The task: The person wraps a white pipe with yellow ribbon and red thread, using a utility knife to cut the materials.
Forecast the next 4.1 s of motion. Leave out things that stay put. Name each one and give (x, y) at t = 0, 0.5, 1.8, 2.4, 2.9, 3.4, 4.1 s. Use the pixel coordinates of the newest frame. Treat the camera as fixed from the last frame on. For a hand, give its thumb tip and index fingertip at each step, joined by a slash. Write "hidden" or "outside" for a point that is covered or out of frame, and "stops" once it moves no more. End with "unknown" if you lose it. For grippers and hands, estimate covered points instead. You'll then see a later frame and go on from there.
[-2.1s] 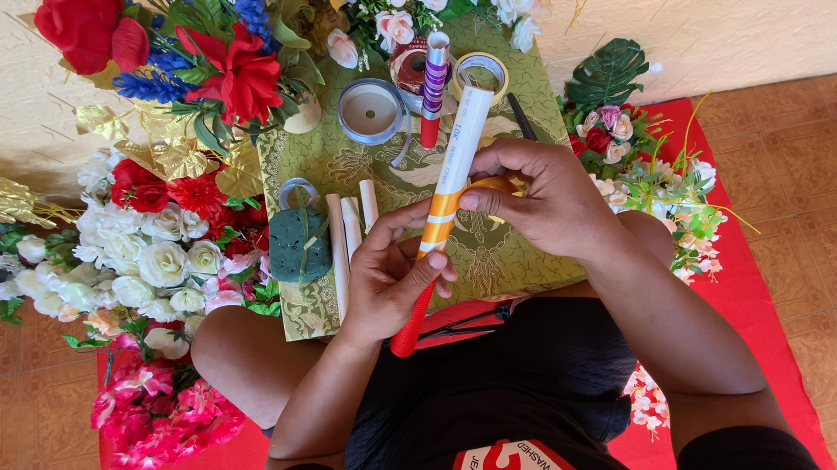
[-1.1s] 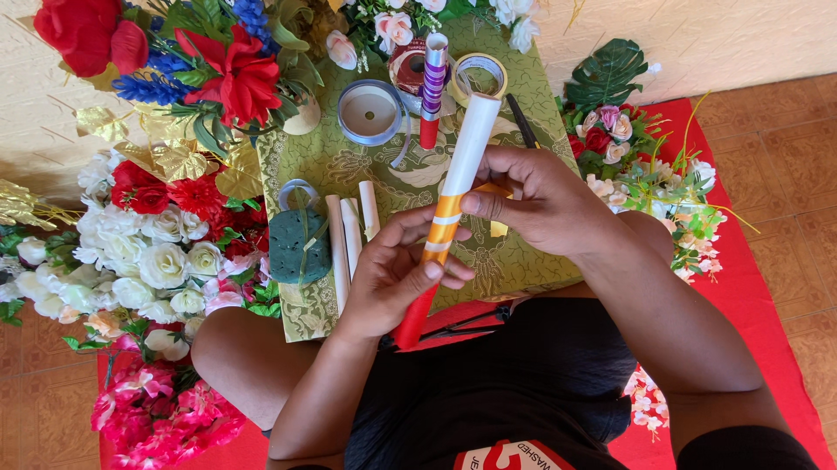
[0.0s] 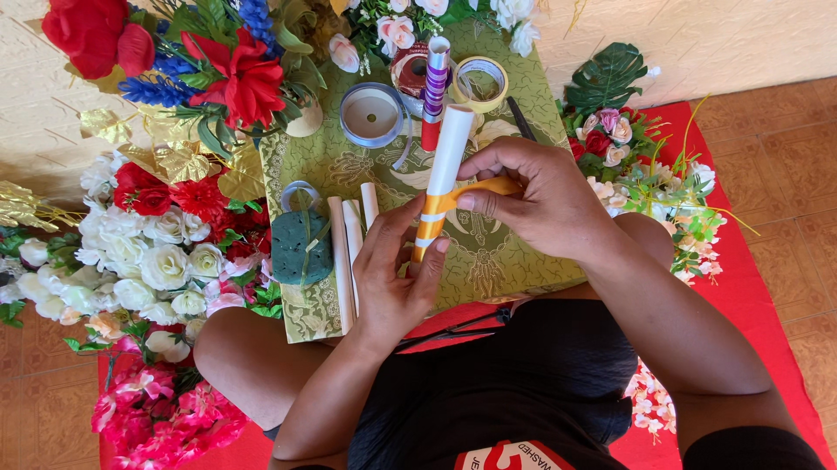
white pipe wrapped with yellow ribbon and red thread: (434, 215) (437, 231) (436, 228) (434, 228) (434, 225) (428, 243) (401, 223)
left hand: (437, 239)/(422, 196) (440, 254)/(430, 203) (457, 250)/(418, 198) (446, 241)/(427, 203) (444, 239)/(433, 207) (433, 234)/(425, 200) (396, 221)/(368, 199)
right hand: (459, 197)/(457, 176) (456, 191)/(450, 178) (446, 208)/(449, 203) (444, 206)/(452, 197) (442, 203)/(449, 193) (445, 194)/(449, 188) (417, 271)/(425, 239)

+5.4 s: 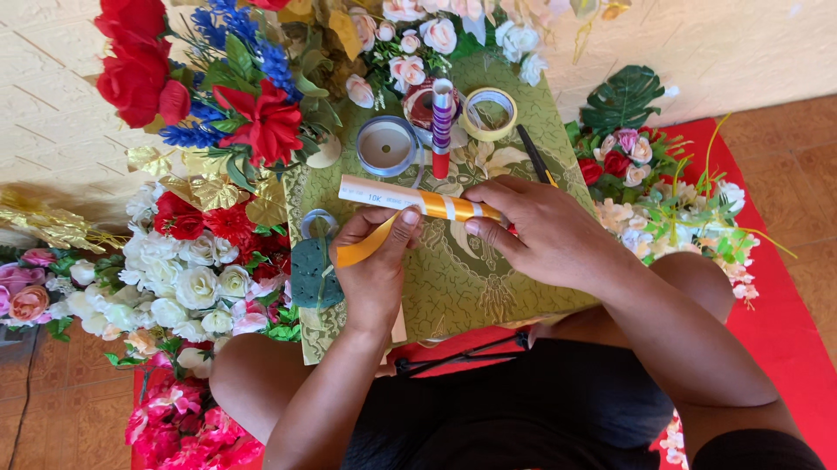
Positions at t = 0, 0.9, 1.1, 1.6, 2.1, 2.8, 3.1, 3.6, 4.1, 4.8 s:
white pipe wrapped with yellow ribbon and red thread: (451, 209) (453, 175) (457, 176) (463, 177) (467, 159) (491, 134) (493, 135) stops
left hand: (414, 212)/(408, 212) (415, 190)/(418, 178) (413, 177)/(415, 171) (419, 178)/(420, 170) (396, 175)/(396, 176) (413, 196)/(411, 190) (417, 197)/(416, 188) (418, 198)/(414, 193) stops
right hand: (471, 217)/(462, 202) (481, 180)/(467, 174) (488, 182)/(471, 176) (484, 191)/(469, 172) (497, 164)/(496, 132) (475, 172)/(479, 134) (477, 168)/(480, 137) stops

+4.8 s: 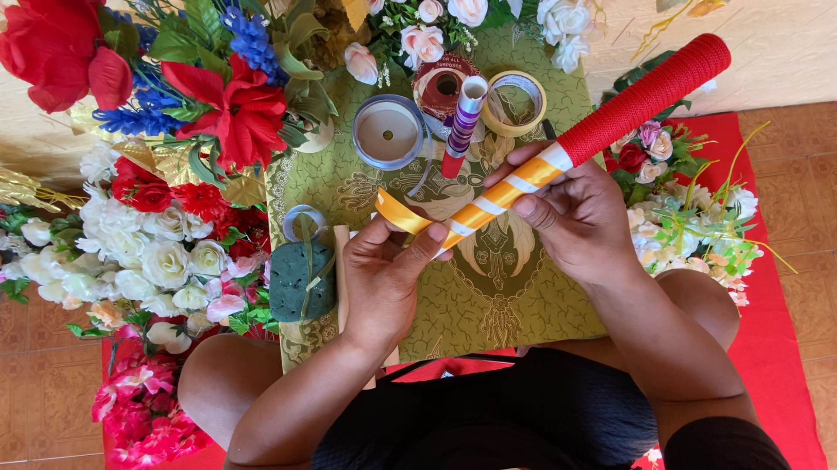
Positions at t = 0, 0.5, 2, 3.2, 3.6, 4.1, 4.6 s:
white pipe wrapped with yellow ribbon and red thread: (536, 171) (544, 167) (555, 173) (556, 177) (555, 181) (564, 185) (563, 184)
right hand: (516, 203)/(512, 159) (517, 206)/(512, 159) (528, 212)/(520, 159) (530, 210)/(529, 167) (531, 215)/(532, 167) (537, 222)/(535, 171) (546, 226)/(536, 153)

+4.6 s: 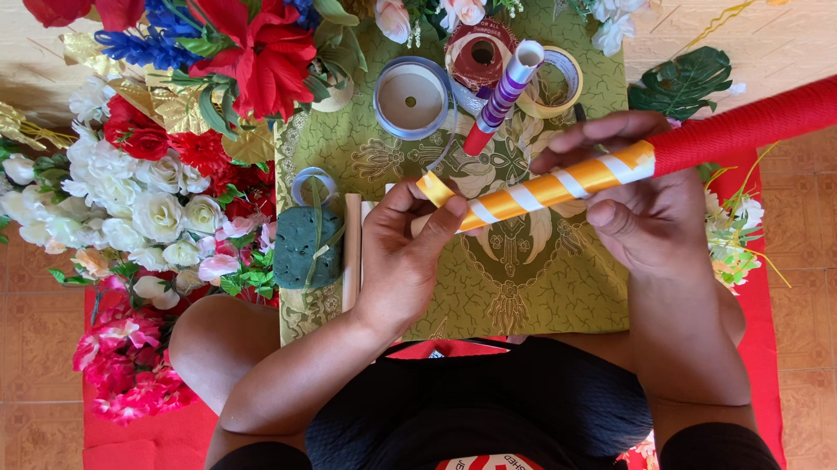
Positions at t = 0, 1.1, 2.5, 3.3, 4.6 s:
white pipe wrapped with yellow ribbon and red thread: (621, 167) (622, 144) (631, 144) (650, 147) (674, 176)
left hand: (461, 205)/(456, 201) (478, 215)/(474, 206) (491, 228)/(487, 221) (501, 235)/(497, 231) (521, 283)/(513, 271)
right hand: (598, 211)/(594, 131) (667, 143)/(663, 87) (683, 133)/(679, 60) (703, 135)/(695, 55) (735, 173)/(708, 94)

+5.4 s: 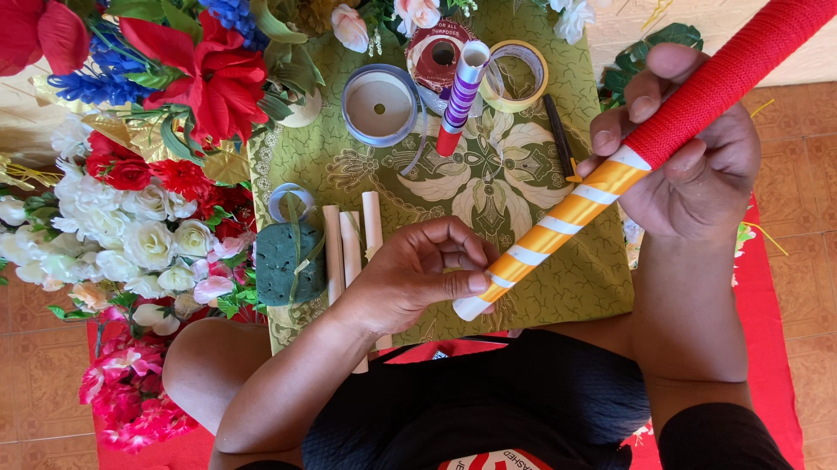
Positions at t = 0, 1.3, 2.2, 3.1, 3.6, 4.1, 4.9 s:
white pipe wrapped with yellow ribbon and red thread: (625, 167) (549, 232) (512, 239) (493, 251) (478, 249) (472, 244) (453, 224)
left hand: (483, 285)/(479, 264) (467, 254)/(439, 250) (474, 257)/(466, 207) (468, 247)/(463, 189) (459, 242)/(448, 202) (447, 233)/(440, 209) (425, 211)/(410, 184)
right hand: (687, 158)/(661, 53) (462, 270)/(469, 251) (473, 245)/(477, 222) (477, 230)/(483, 220) (470, 221)/(468, 217) (467, 213)/(460, 214) (446, 247)/(444, 213)

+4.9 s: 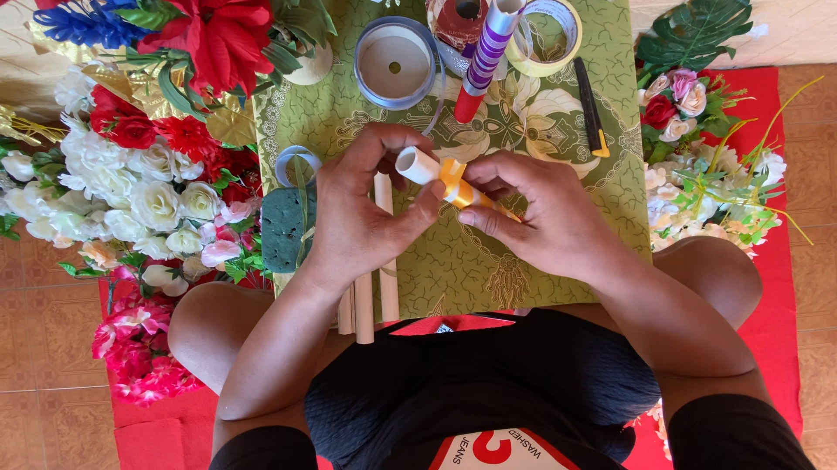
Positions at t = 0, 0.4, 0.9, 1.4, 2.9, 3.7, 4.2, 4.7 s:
left hand: (440, 180)/(425, 149) (438, 196)/(427, 155) (447, 201)/(423, 142) (491, 201)/(464, 151) (443, 231)/(448, 114) (359, 220)/(361, 211) (383, 242)/(366, 220) (373, 229)/(374, 222)
right hand: (460, 220)/(460, 183) (454, 221)/(461, 188) (450, 225)/(458, 188) (469, 215)/(480, 178) (462, 232)/(501, 160) (499, 246)/(509, 156) (499, 242)/(509, 176) (454, 238)/(450, 177)

